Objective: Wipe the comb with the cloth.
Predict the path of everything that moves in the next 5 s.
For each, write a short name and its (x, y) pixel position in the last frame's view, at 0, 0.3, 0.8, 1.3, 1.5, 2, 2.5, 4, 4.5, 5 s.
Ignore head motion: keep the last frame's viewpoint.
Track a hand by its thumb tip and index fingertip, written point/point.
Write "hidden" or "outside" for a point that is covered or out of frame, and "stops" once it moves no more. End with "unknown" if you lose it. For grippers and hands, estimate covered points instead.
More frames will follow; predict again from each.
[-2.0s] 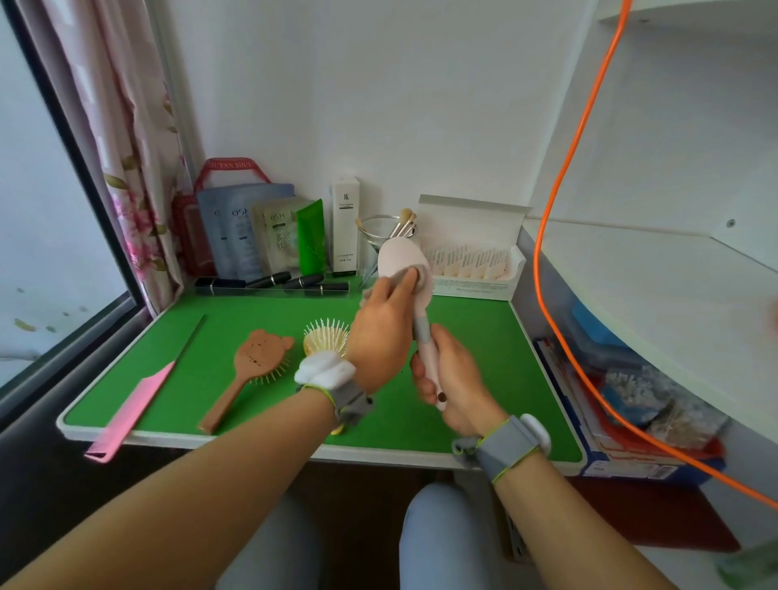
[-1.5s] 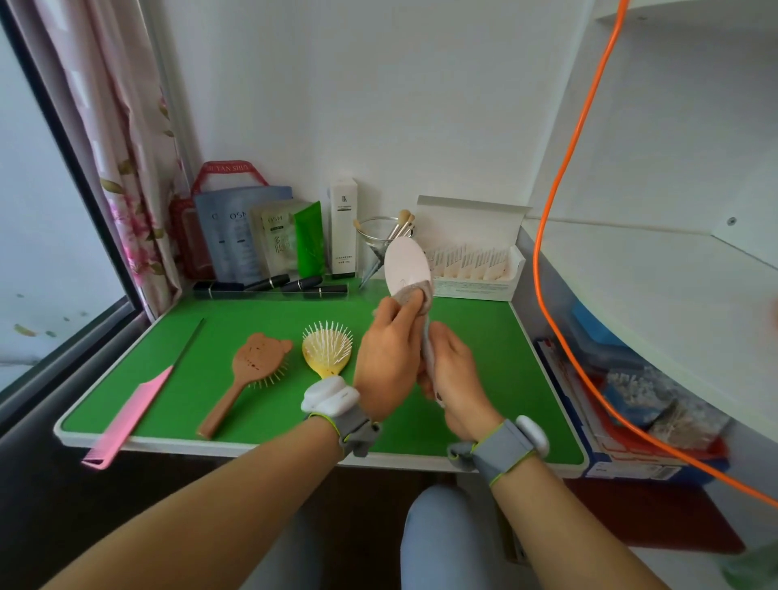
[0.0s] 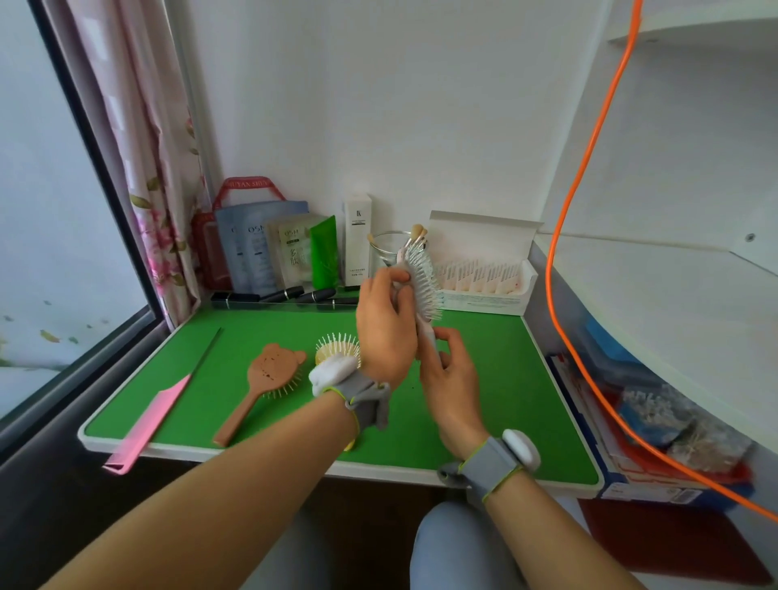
white hairbrush: (422, 310) (425, 309) (426, 312) (421, 312) (424, 308) (424, 314) (419, 315) (422, 319) (421, 311) (451, 326)
gray-brown cloth: (396, 290) (400, 284) (399, 278) (400, 309) (403, 310) (390, 311) (402, 318) (381, 326) (380, 332) (413, 371)
left hand: (404, 286)/(407, 278) (408, 302)/(412, 291) (405, 289)/(408, 273) (394, 273)/(387, 255) (395, 273)/(389, 255) (383, 255)/(402, 254) (385, 279)/(391, 258) (367, 278)/(389, 275) (348, 302)/(362, 289) (395, 318)/(413, 299)
right hand: (423, 329)/(421, 344) (426, 333)/(422, 346) (428, 340)/(428, 348) (421, 344)/(422, 351) (425, 340)/(427, 346) (430, 348)/(430, 349) (422, 348)/(423, 354) (444, 340)/(445, 328) (443, 325)/(432, 339) (450, 305)/(444, 308)

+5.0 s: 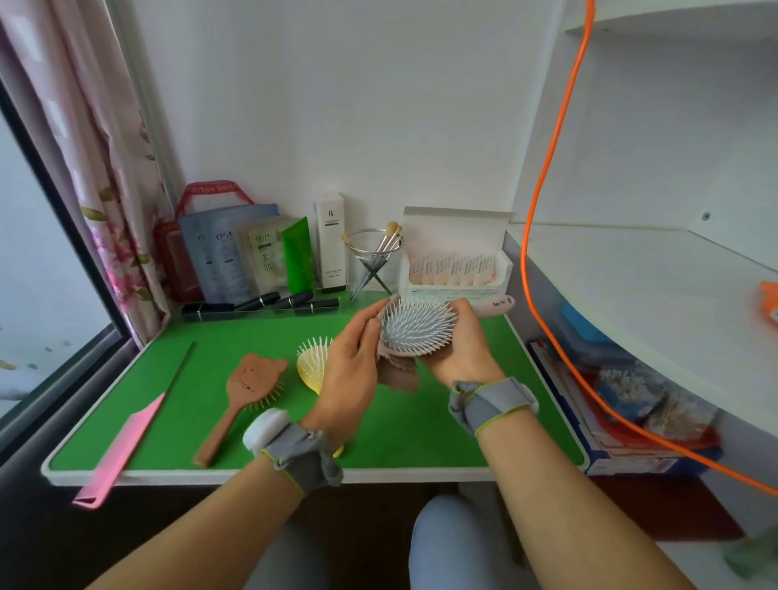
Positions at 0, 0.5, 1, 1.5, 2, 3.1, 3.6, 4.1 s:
white hairbrush: (433, 322) (431, 323) (429, 321) (439, 320) (437, 311) (442, 320) (437, 321) (440, 308)
gray-brown cloth: (397, 371) (386, 388) (394, 333) (389, 363) (387, 346) (393, 375) (390, 380) (387, 367)
left hand: (376, 319)/(392, 299) (394, 327)/(406, 298) (408, 292)/(425, 291) (413, 321)/(424, 332) (398, 305)/(411, 321) (418, 322)/(429, 325) (411, 329)/(422, 322) (401, 310)/(425, 308)
right hand: (430, 302)/(424, 305) (425, 280)/(427, 301) (426, 269)/(408, 287) (434, 264)/(412, 250) (433, 262)/(411, 254) (440, 263)/(416, 274) (436, 269)/(415, 279) (456, 252)/(436, 260)

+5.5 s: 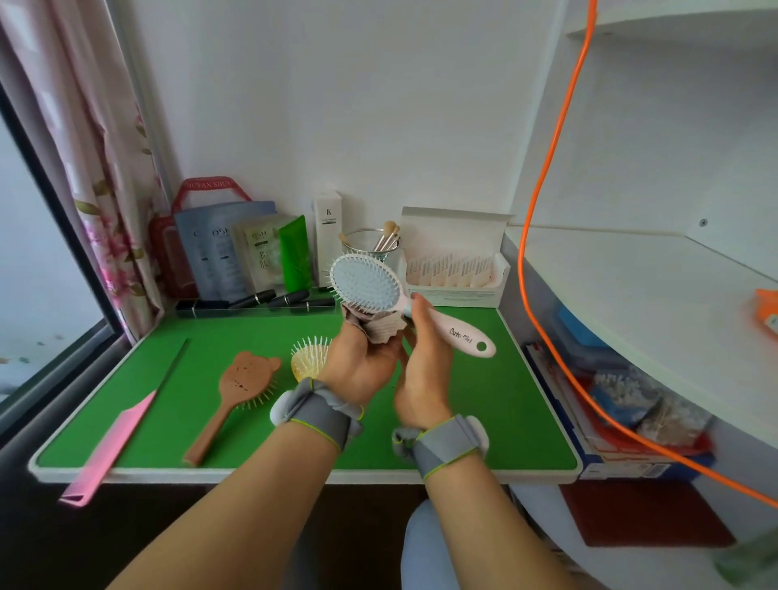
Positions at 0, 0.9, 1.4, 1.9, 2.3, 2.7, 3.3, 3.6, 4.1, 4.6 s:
white hairbrush: (395, 299) (382, 292) (441, 313) (471, 354) (472, 359) stops
yellow hairbrush: (311, 362) (311, 362) (311, 362) (311, 362) (311, 362) (311, 362) (311, 362) (315, 401) (341, 364) (387, 302)
gray-brown cloth: (379, 326) (389, 334) (428, 350) (437, 371) (435, 373) (398, 360) (323, 357) (312, 361) (311, 361) (342, 321)
left hand: (368, 297)/(391, 295) (372, 297)/(389, 301) (425, 338)/(436, 339) (435, 358)/(438, 346) (432, 362)/(434, 347) (397, 342)/(400, 336) (316, 336)/(323, 329) (298, 338)/(307, 332) (290, 333)/(294, 334) (340, 323)/(342, 302)
right hand: (412, 301)/(408, 296) (410, 329)/(410, 353) (461, 340)/(443, 370) (481, 376)/(483, 396) (471, 394)/(494, 402) (431, 370)/(445, 368) (307, 408)/(336, 404) (311, 413)/(332, 414) (339, 380)/(347, 395) (381, 340)/(384, 342)

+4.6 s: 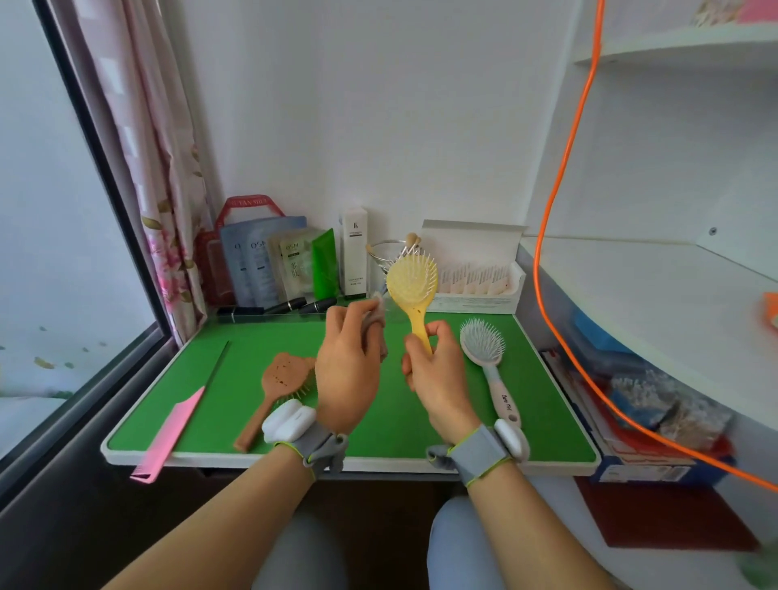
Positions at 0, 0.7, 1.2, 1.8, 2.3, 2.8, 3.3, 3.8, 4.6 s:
yellow hairbrush: (416, 304) (418, 297) (415, 289) (428, 298) (439, 308) (430, 302) (421, 305) (417, 306) (419, 297)
gray-brown cloth: (376, 321) (406, 317) (427, 314) (427, 321) (412, 323) (414, 319) (407, 319) (387, 305) (386, 296)
left hand: (374, 322)/(375, 304) (434, 340)/(432, 323) (427, 313)/(417, 318) (428, 320)/(420, 325) (405, 311)/(407, 307) (405, 302)/(408, 300) (397, 303)/(399, 307) (374, 283)/(378, 284) (373, 258)/(384, 257)
right hand: (409, 340)/(412, 341) (444, 315)/(421, 342) (441, 324)/(425, 350) (444, 328)/(432, 351) (449, 332)/(436, 351) (439, 325)/(436, 350) (433, 325)/(427, 354) (430, 326)/(426, 353) (435, 319)/(432, 349)

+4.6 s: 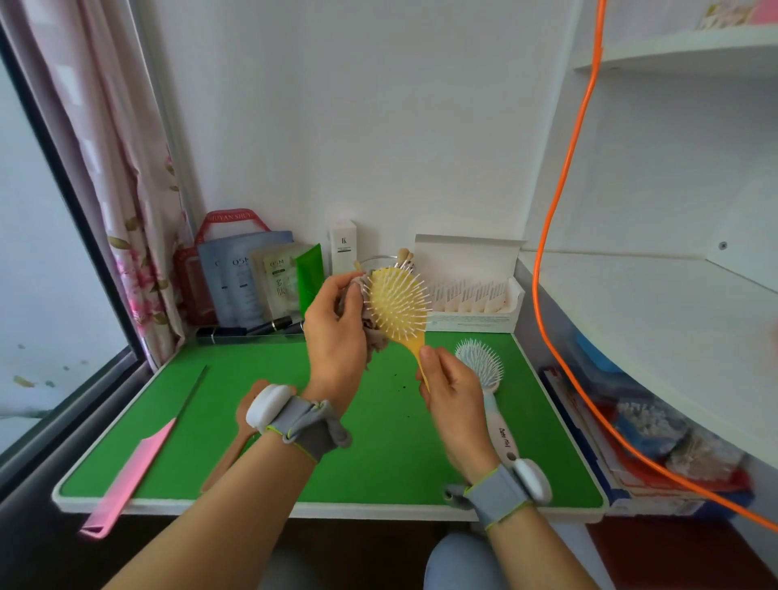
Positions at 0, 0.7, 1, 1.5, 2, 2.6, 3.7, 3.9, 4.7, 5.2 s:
yellow hairbrush: (406, 324) (404, 330) (403, 334) (395, 337) (393, 348) (415, 345) (408, 343) (394, 352) (404, 348) (396, 330)
gray-brown cloth: (370, 322) (371, 339) (372, 347) (362, 337) (336, 308) (360, 335) (402, 324) (382, 296) (389, 320) (414, 340)
left hand: (355, 281)/(367, 279) (361, 295)/(375, 294) (360, 305)/(372, 303) (342, 302)/(349, 305) (315, 284)/(322, 284) (346, 307)/(348, 301) (409, 340)/(417, 329) (375, 289)/(382, 283) (390, 336)/(381, 324) (403, 365)/(410, 340)
right hand: (423, 348)/(421, 381) (411, 355)/(410, 372) (410, 358)/(409, 376) (402, 357)/(399, 373) (398, 369)/(409, 370) (424, 354)/(414, 367) (419, 358)/(407, 376) (405, 366)/(400, 391) (410, 362)/(401, 381) (415, 355)/(403, 376)

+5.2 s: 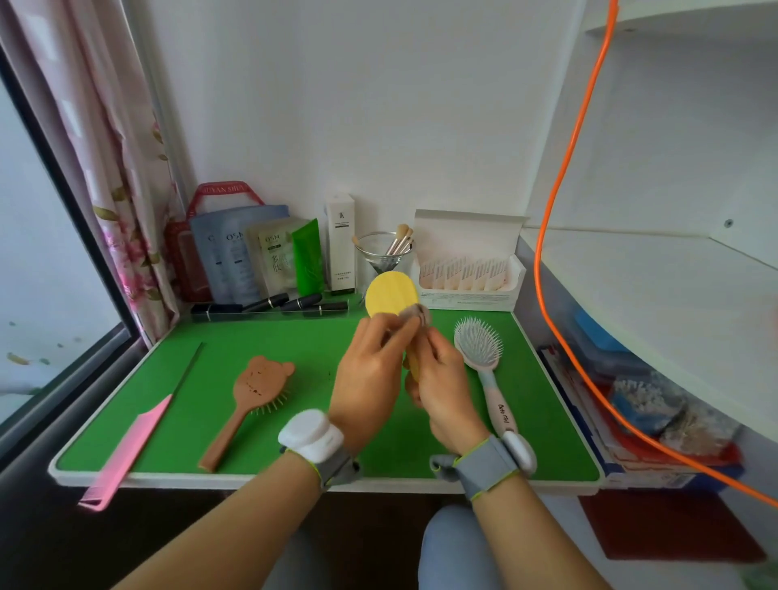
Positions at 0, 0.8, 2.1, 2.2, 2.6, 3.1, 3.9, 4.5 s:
yellow hairbrush: (396, 307) (387, 331) (403, 315) (406, 323) (404, 331) (404, 324) (393, 317) (403, 309)
gray-brown cloth: (415, 316) (375, 278) (416, 326) (403, 308) (421, 313) (423, 345) (362, 269) (377, 291)
left hand: (403, 342)/(410, 317) (363, 284)/(370, 263) (404, 343)/(418, 318) (389, 318)/(399, 296) (415, 325)/(427, 308) (405, 365)/(428, 343) (346, 272)/(353, 255) (374, 303)/(376, 268)
right hand: (415, 332)/(403, 353) (403, 343)/(396, 362) (420, 333)/(409, 349) (420, 338)/(410, 356) (438, 318)/(406, 356) (455, 314)/(406, 354) (401, 340)/(399, 367) (411, 334)/(393, 341)

